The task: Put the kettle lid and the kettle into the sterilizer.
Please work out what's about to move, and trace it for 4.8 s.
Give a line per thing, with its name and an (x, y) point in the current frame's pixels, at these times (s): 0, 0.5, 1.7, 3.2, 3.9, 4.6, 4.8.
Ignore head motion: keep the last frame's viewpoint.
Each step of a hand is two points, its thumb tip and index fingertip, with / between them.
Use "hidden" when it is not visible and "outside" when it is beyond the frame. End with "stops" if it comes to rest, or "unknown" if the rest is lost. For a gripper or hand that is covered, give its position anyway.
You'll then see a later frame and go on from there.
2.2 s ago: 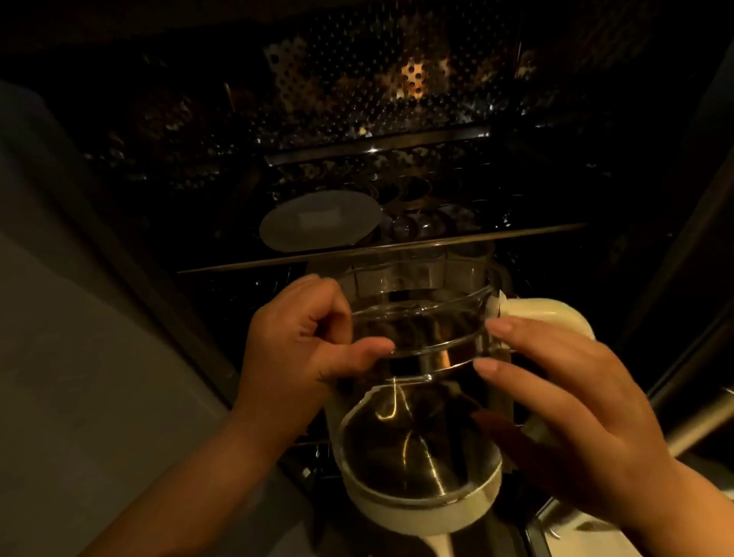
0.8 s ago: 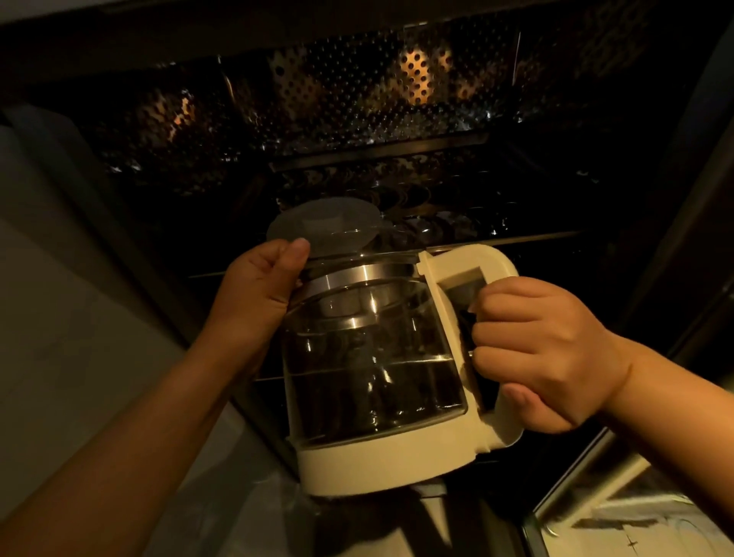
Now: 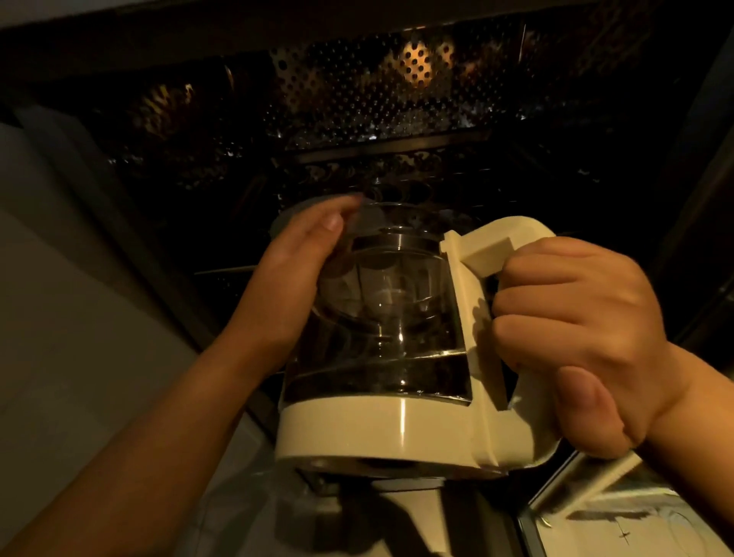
glass kettle with cream handle and base: (390, 350) hidden (405, 310) (431, 213) (494, 152) (510, 147) (505, 141)

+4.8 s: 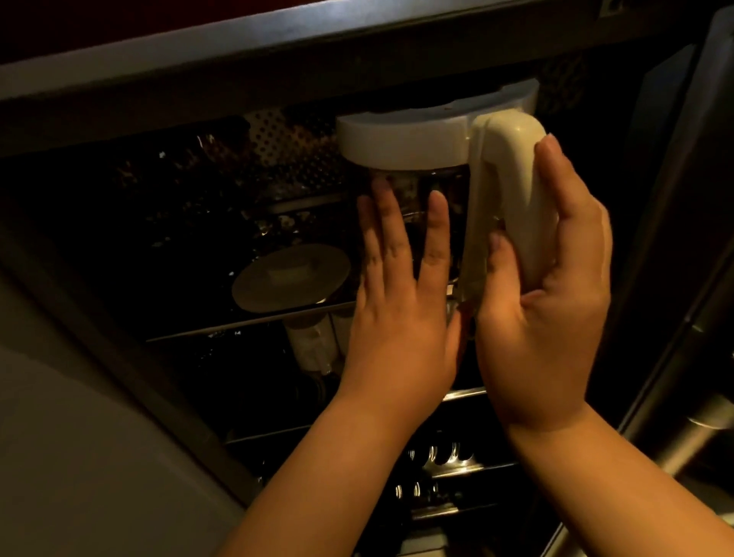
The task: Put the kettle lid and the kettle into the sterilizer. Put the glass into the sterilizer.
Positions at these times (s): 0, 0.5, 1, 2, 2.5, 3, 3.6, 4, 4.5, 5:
glass kettle with cream handle and base: (445, 195) (434, 190) (422, 185) (415, 205) (410, 200) (410, 199) (404, 128) (404, 128) hidden hidden
left hand: (471, 300)/(424, 192) (491, 314)/(476, 239) (469, 283)/(456, 218) (449, 292)/(441, 216) (442, 279)/(442, 226) (451, 286)/(457, 217) (456, 271)/(460, 197) unknown
right hand: (498, 237)/(548, 155) (468, 217)/(513, 146) (459, 221)/(487, 153) (453, 270)/(483, 211) (448, 271)/(472, 210) (446, 287)/(463, 225) (451, 277)/(462, 205) (684, 51)/outside unknown

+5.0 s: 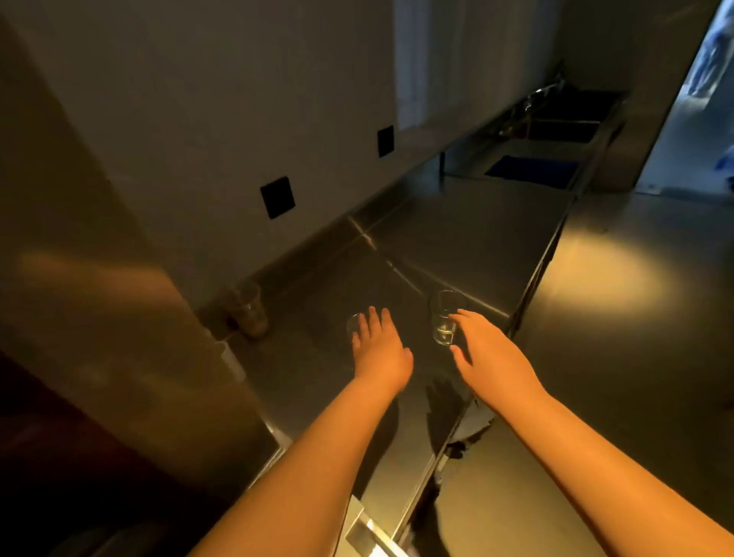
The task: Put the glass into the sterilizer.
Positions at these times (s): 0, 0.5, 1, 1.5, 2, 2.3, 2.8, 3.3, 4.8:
tall clear drinking glass: (445, 317) (448, 318) (451, 320) (458, 304) (418, 317) (419, 325) (422, 329) (425, 330) (450, 202)
small clear glass cup: (358, 328) (358, 328) (368, 331) (416, 341) (416, 348) (415, 350) (416, 355) (416, 356) (460, 283)
left hand: (403, 343)/(380, 304) (381, 337)/(362, 306) (379, 340)/(375, 317) (418, 345)/(417, 317) (413, 351)/(386, 320) (412, 351)/(385, 325) (413, 357)/(388, 326) (411, 357)/(390, 326) (486, 282)/(399, 193)
right hand: (447, 342)/(448, 307) (447, 328)/(442, 306) (453, 329)/(446, 320) (467, 320)/(461, 315) (424, 332)/(419, 326) (420, 334)/(419, 333) (409, 349)/(437, 305) (400, 349)/(430, 311) (442, 297)/(429, 198)

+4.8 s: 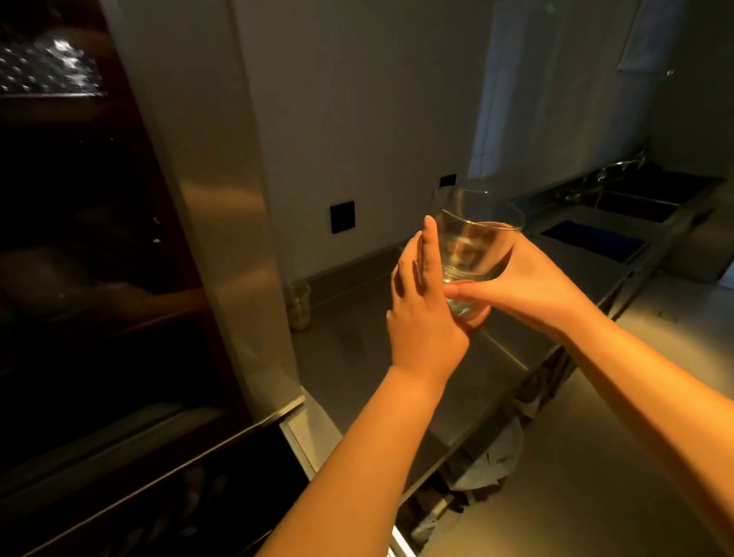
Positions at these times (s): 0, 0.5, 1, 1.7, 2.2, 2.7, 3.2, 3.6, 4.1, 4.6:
tall clear drinking glass: (474, 239) (222, 184) hidden hidden hidden hidden hidden hidden hidden hidden
small clear glass cup: (461, 294) (228, 325) hidden hidden hidden hidden hidden hidden hidden hidden
red-framed glass sterilizer door: (120, 253) (120, 253) (120, 253) (120, 253) (120, 253) (120, 253) outside outside outside hidden
left hand: (481, 297)/(422, 217) (303, 295)/outside unknown
right hand: (438, 290)/(449, 228) (172, 328)/(201, 164) unknown

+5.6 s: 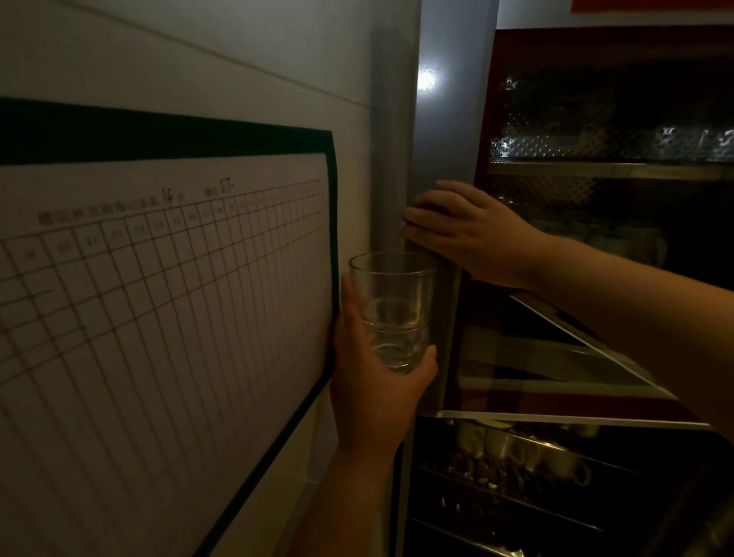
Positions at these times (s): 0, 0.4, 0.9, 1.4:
tall clear drinking glass: (393, 301) (398, 297) (385, 305) (373, 322)
small clear glass cup: (397, 350) (403, 349) (397, 360) (385, 381)
red-framed glass sterilizer door: (585, 218) (587, 219) (620, 217) (671, 221)
left hand: (440, 352)/(353, 278) (443, 342)/(350, 274) (438, 350)/(333, 284) (430, 374)/(317, 307)
right hand: (451, 234)/(412, 221) (448, 234)/(412, 222) (461, 249)/(417, 233) (443, 253)/(420, 238)

